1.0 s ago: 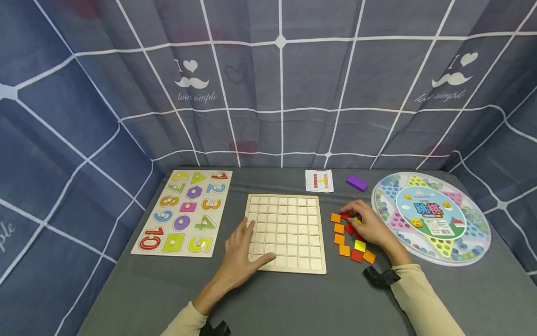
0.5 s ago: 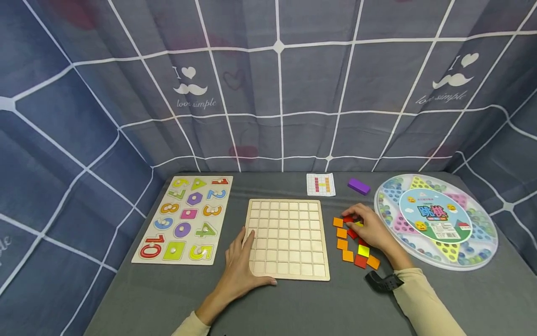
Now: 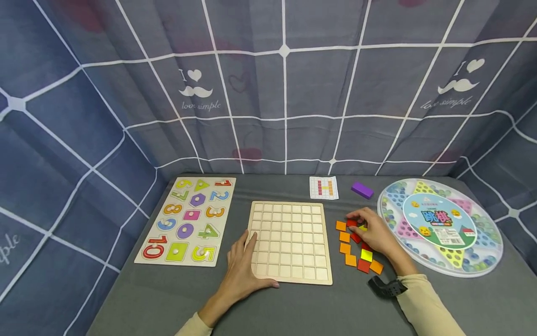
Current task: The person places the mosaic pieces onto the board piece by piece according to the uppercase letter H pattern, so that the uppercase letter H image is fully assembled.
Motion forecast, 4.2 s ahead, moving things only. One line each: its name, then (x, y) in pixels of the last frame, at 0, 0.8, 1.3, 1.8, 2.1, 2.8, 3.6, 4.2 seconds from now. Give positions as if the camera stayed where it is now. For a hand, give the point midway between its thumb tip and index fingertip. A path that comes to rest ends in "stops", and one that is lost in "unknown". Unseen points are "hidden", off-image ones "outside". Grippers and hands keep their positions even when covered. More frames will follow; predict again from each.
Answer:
red square mosaic tile: (352, 223) (350, 222) (350, 221) (350, 221) (349, 221) (349, 220) (317, 214) (281, 210)
right hand: (348, 225) (349, 224) (349, 223) (349, 222) (349, 222) (349, 222) (316, 217) (279, 213)

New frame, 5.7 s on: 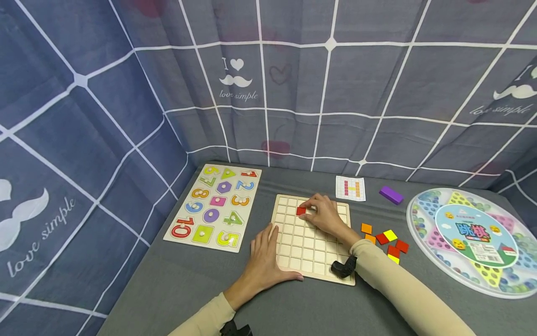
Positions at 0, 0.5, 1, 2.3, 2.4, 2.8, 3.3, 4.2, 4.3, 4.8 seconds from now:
right hand: (298, 213) (299, 213) (298, 213) (373, 241) (374, 244) (372, 240) stops

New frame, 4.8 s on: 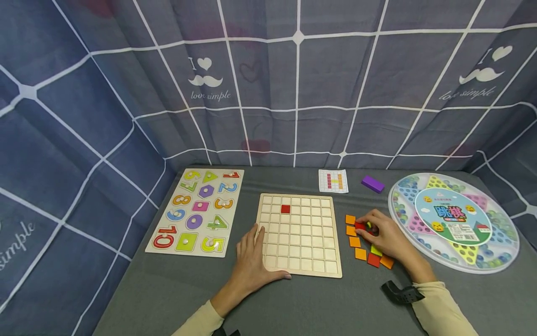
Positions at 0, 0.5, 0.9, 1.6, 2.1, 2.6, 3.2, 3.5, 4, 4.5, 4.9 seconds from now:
red square mosaic tile: (360, 226) (360, 228) (360, 228) (360, 228) (359, 228) (359, 226) (327, 220) (301, 216) (287, 215) stops
right hand: (357, 229) (359, 230) (359, 230) (359, 231) (358, 230) (358, 229) (324, 223) (298, 218) (284, 219) stops

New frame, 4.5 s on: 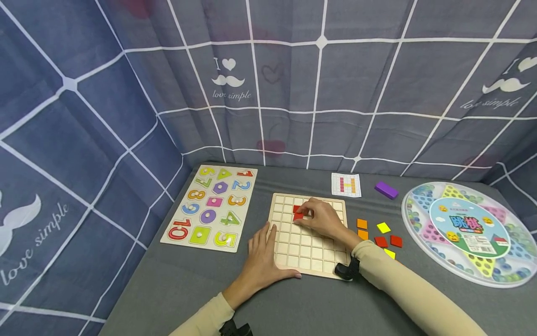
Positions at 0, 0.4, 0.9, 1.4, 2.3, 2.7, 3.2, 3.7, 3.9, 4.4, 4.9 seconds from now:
right hand: (295, 220) (294, 221) (293, 222) (294, 222) (294, 222) (294, 220) (295, 221) (318, 221) (348, 226) (381, 241) (376, 240)

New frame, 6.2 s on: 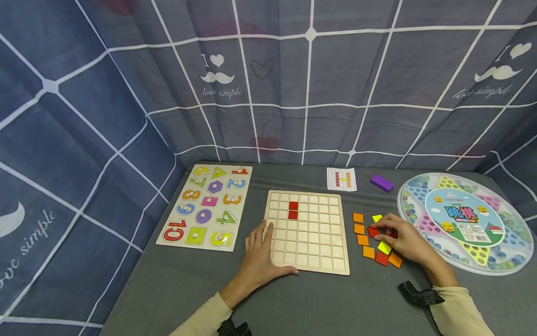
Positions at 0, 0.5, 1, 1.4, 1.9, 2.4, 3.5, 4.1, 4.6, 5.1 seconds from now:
red square mosaic tile: (373, 231) (374, 232) (364, 228) (331, 224) (296, 221) (292, 224) stops
right hand: (373, 235) (372, 235) (365, 231) (329, 227) (293, 225) (289, 228) (289, 226) (292, 226) (335, 224) (374, 249)

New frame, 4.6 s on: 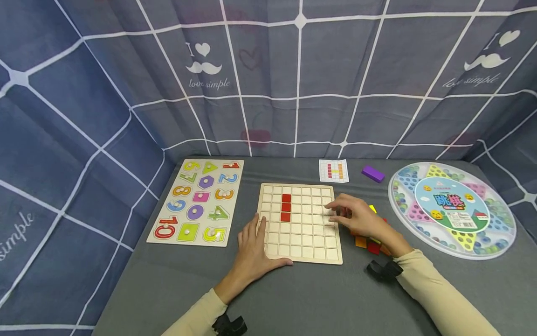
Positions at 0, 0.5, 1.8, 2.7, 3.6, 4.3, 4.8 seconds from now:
red square mosaic tile: (373, 247) (373, 247) (368, 245) (366, 241) (366, 241) (362, 238) (321, 226)
right hand: (328, 216) (366, 240) (367, 251) (366, 245) (366, 245) (361, 244) (320, 231)

